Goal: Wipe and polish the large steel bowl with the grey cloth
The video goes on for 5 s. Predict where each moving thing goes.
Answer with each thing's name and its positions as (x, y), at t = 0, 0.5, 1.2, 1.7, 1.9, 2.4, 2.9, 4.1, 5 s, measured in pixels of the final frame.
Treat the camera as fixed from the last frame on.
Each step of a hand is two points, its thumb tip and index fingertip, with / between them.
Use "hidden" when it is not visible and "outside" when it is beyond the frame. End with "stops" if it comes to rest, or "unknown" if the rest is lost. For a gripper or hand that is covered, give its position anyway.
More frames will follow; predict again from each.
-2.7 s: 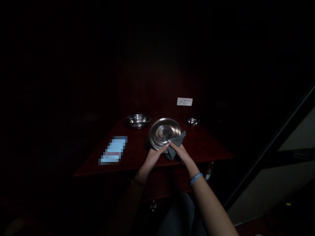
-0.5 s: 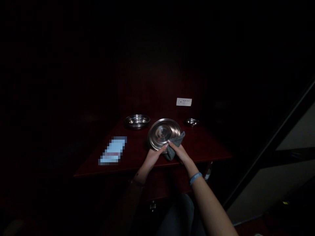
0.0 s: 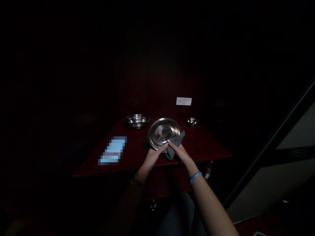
left hand: (168, 145)/(165, 138) (168, 145)/(165, 137) (165, 143)/(163, 137) (160, 143)/(160, 139) (161, 143)/(161, 139) (160, 146)/(162, 143) unknown
right hand: (168, 142)/(167, 138) (168, 142)/(167, 138) (168, 140)/(166, 139) (165, 143)/(164, 139) (166, 144)/(166, 140) (170, 141)/(171, 140) (174, 138)/(173, 138) stops

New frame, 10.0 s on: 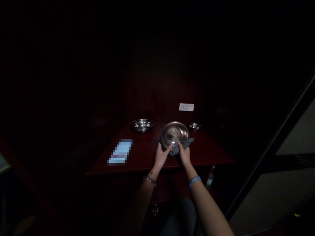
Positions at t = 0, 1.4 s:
left hand: (171, 145)/(167, 141) (166, 138)/(164, 137)

